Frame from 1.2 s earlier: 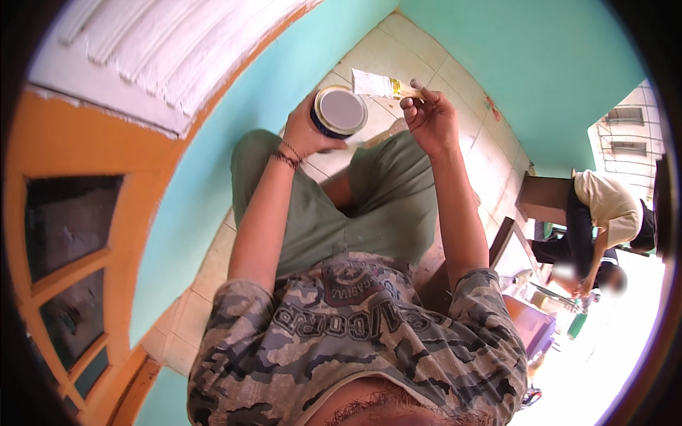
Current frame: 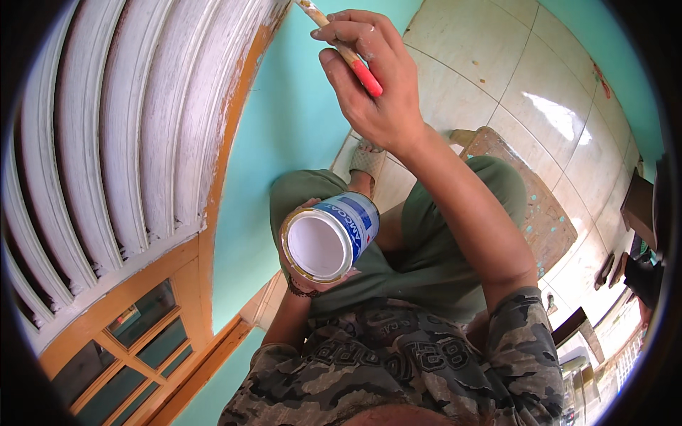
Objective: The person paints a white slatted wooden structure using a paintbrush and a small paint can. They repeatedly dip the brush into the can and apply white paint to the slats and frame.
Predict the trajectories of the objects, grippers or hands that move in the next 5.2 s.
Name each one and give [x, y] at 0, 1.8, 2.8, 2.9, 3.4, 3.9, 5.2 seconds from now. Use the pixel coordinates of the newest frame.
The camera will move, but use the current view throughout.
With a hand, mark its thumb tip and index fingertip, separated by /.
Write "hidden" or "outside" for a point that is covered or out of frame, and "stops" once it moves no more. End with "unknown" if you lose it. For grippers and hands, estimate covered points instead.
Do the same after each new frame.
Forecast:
wooden paintbrush with red tip: [332, 37] [295, 82] [285, 90] [283, 94] [322, 61] [276, 111] [303, 78]
right hand: [325, 59]/[320, 39] [301, 107]/[288, 89] [293, 119]/[280, 99] [291, 122]/[277, 103] [324, 91]/[316, 67] [291, 135]/[272, 121] [310, 109]/[298, 92]

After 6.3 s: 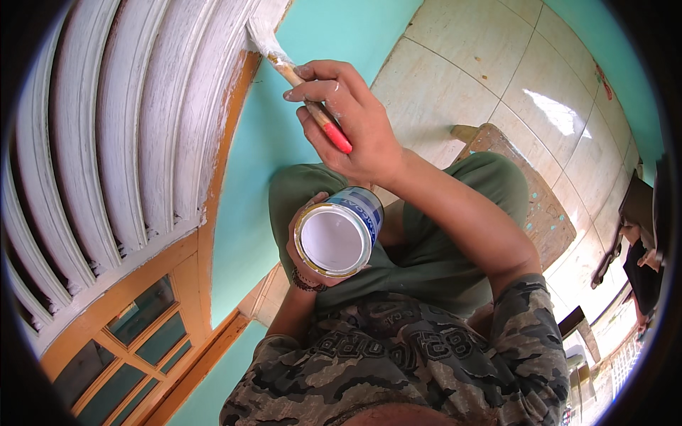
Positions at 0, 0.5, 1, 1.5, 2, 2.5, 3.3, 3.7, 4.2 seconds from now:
wooden paintbrush with red tip: [298, 84] [285, 103] [271, 124] [285, 105] [270, 124] [272, 142] [270, 132] [300, 121] [272, 138]
right hand: [305, 117]/[295, 97] [298, 131]/[283, 116] [288, 152]/[271, 138] [297, 131]/[280, 115] [285, 151]/[268, 135] [296, 164]/[275, 156] [285, 159]/[265, 145] [311, 156]/[297, 139] [287, 165]/[270, 154]

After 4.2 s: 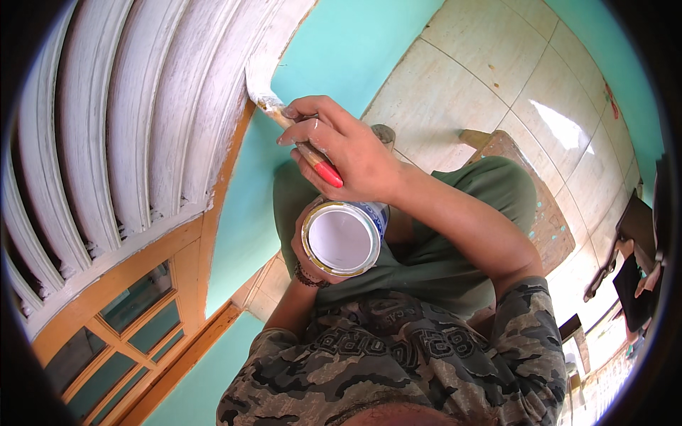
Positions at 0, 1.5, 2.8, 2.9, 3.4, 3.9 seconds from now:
wooden paintbrush with red tip: [290, 126] [302, 95] [318, 79] [326, 71] [341, 87] [341, 48]
left hand: [362, 270]/[320, 205] [367, 261]/[329, 198] stops
right hand: [302, 154]/[287, 141] [320, 108]/[311, 100] [330, 95]/[325, 82] [338, 87]/[333, 74] [371, 100]/[365, 91] [350, 63]/[349, 48]

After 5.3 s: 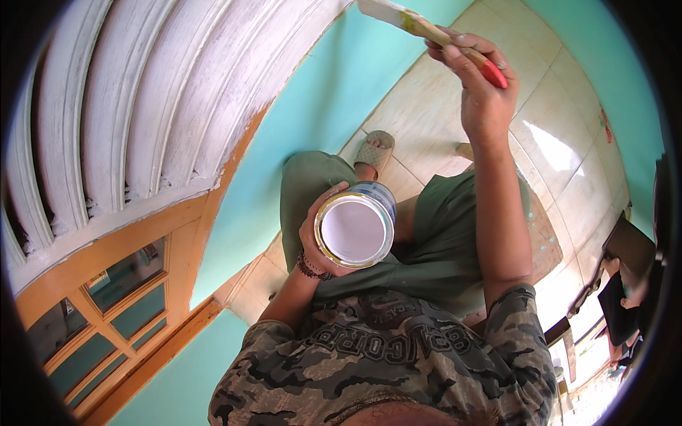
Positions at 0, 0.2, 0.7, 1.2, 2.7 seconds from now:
small blue paint can: [355, 225] [359, 221] [364, 214] [346, 258] [376, 211]
wooden paintbrush with red tip: [432, 33] [470, 37] [527, 148] [474, 318] [428, 248]
left hand: [373, 256]/[336, 189] [378, 250]/[337, 182] [394, 255]/[352, 188] [376, 282]/[304, 232] [395, 241]/[336, 181]
right hand: [448, 50]/[449, 38] [495, 54]/[494, 40] [569, 188]/[566, 161] [506, 338]/[476, 367] [464, 275]/[442, 289]

